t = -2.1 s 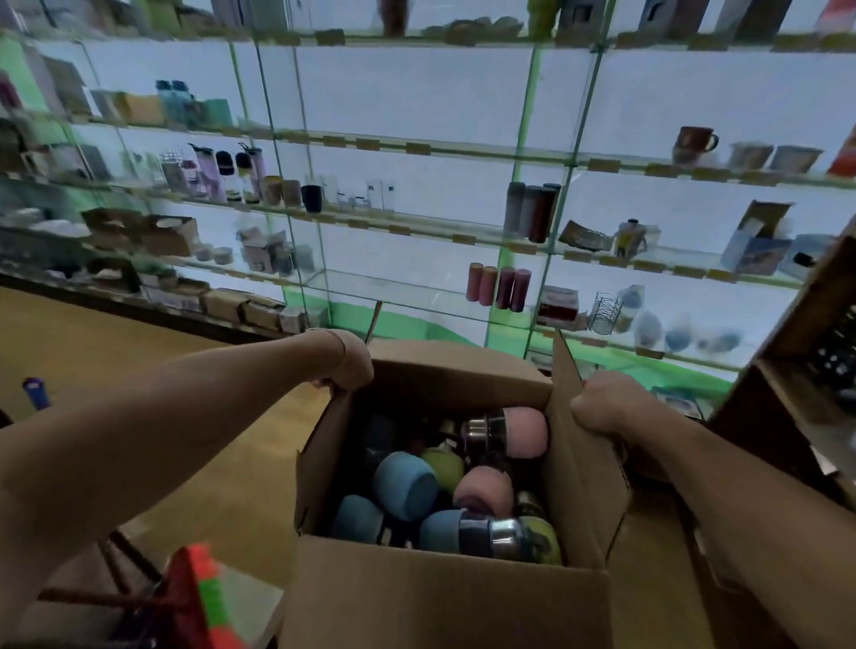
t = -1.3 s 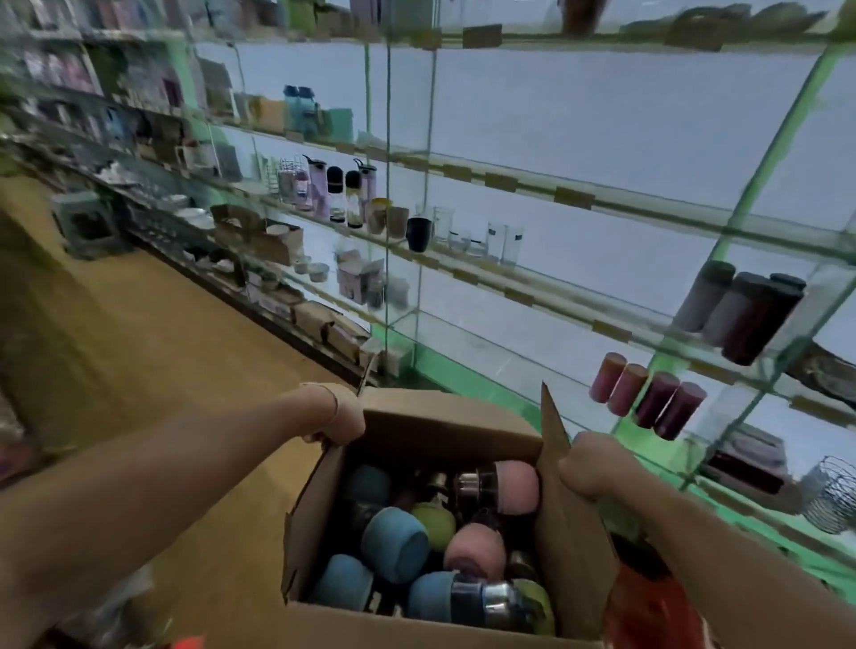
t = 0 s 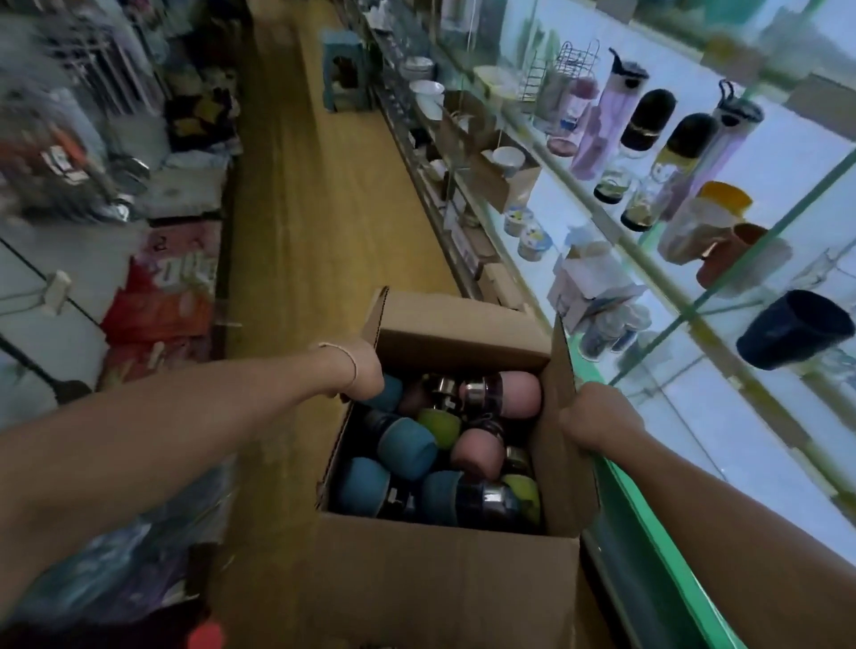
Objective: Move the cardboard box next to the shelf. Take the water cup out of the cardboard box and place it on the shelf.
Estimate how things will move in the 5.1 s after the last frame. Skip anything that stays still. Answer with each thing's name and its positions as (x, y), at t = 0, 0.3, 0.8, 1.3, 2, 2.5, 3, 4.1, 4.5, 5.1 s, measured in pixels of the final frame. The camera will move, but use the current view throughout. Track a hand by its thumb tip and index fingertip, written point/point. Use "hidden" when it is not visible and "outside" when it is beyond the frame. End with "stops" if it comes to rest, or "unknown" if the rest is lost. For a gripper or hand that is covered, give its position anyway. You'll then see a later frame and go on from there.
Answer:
cardboard box: (455, 455) (446, 440) (441, 450) (436, 461) (437, 465) stops
glass bottle with blue sleeve: (465, 502) (465, 502) (465, 502) (465, 502) (465, 502) (465, 502) (454, 495) (471, 412) (526, 323) (846, 51)
left hand: (361, 378)/(353, 395) (367, 378)/(365, 395) (372, 439)/(367, 451) (372, 459)/(363, 475) (376, 501)/(363, 482) (403, 489)/(396, 463) (447, 504)/(428, 483) (486, 428)/(449, 402) (527, 350)/(516, 320) (815, 144)/(773, 94)
right hand: (570, 413)/(580, 416) (541, 375)/(553, 381) (513, 415)/(521, 424) (503, 436)/(514, 449) (499, 474)/(509, 454) (466, 486)/(471, 474) (457, 488)/(469, 481) (472, 402)/(481, 381) (524, 317)/(546, 280) outside

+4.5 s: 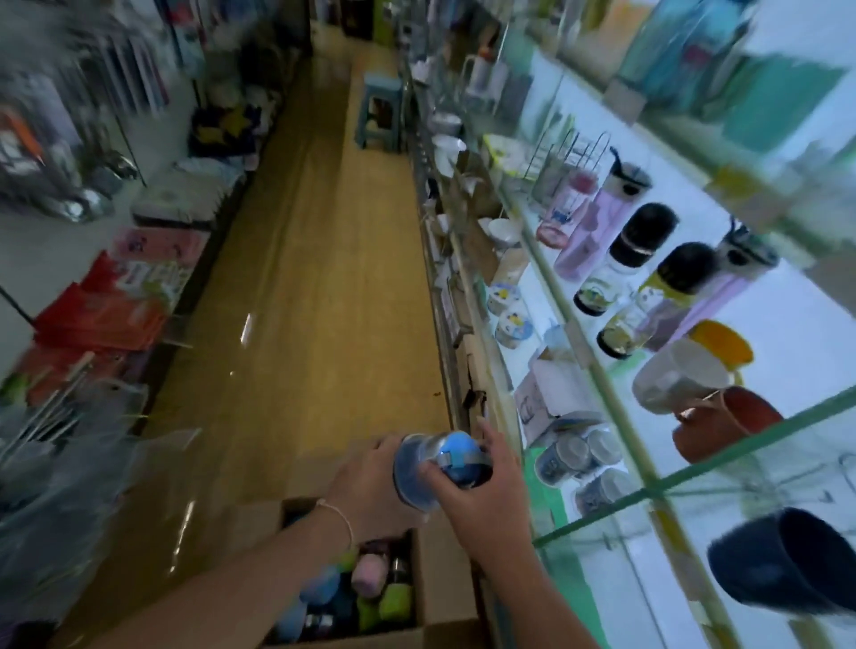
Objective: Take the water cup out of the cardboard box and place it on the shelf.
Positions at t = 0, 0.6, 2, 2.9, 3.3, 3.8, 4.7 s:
glass bottle with blue sleeve: (439, 466) outside outside outside stops
left hand: (431, 505)/(431, 456) (852, 404)/(786, 285) outside outside outside (456, 463)/(450, 445) (299, 594)/(292, 592)
right hand: (426, 468)/(473, 415) outside outside outside outside (530, 499)/(543, 477) (321, 599)/(335, 586)

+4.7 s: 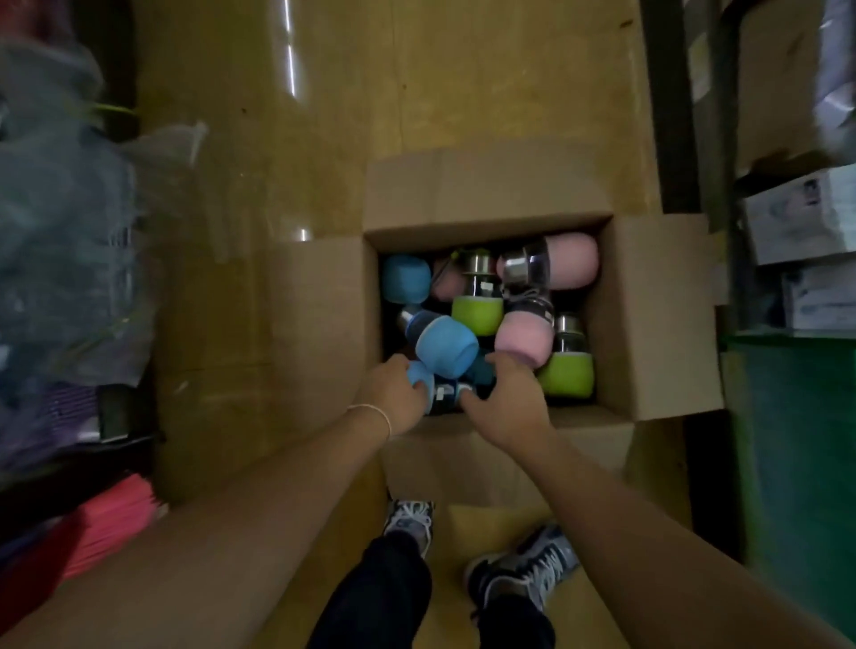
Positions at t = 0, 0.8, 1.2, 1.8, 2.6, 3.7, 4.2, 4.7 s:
glass bottle with blue sleeve: (440, 341) (437, 334) (470, 364) hidden hidden hidden hidden hidden
left hand: (420, 380)/(409, 372) (428, 350)/(409, 358) (491, 353)/(462, 364) unknown
right hand: (460, 392)/(479, 368) (425, 364)/(462, 337) (444, 408)/(493, 364) unknown

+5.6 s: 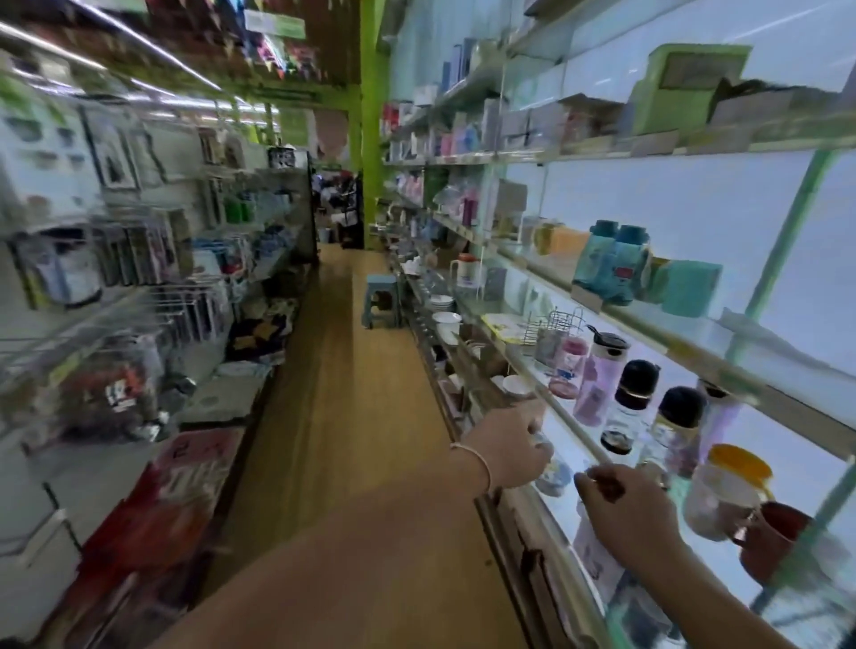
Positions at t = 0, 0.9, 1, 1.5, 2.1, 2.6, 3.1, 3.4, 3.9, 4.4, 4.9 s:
glass bottle with blue sleeve: hidden outside outside outside outside outside outside (542, 648) (631, 481) outside hidden
left hand: (551, 442)/(532, 436) outside outside outside outside outside outside outside/(512, 632) (629, 539)/(589, 455) outside outside
right hand: (578, 476)/(583, 481) outside outside outside outside outside outside (559, 625)/(562, 643) (666, 441)/(670, 438) outside unknown

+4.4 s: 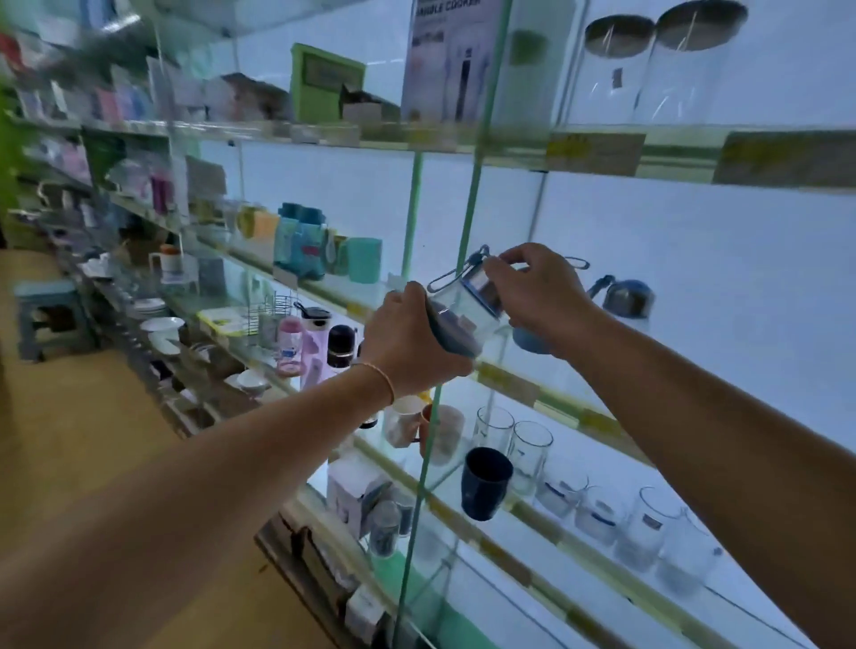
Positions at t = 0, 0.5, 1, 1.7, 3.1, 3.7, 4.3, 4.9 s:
glass bottle with blue sleeve: (465, 310) (691, 315) (747, 345) (736, 353) (668, 368) hidden hidden hidden
left hand: (469, 362)/(431, 314) (690, 367)/(654, 329) (759, 387)/(698, 345) (779, 388)/(703, 372) (411, 342)/(398, 330) (236, 513)/(252, 514) outside outside
right hand: (488, 254)/(493, 258) (678, 307)/(731, 263) (717, 337)/(762, 281) (697, 355)/(728, 299) (442, 349)/(460, 313) (300, 492)/(313, 464) outside outside

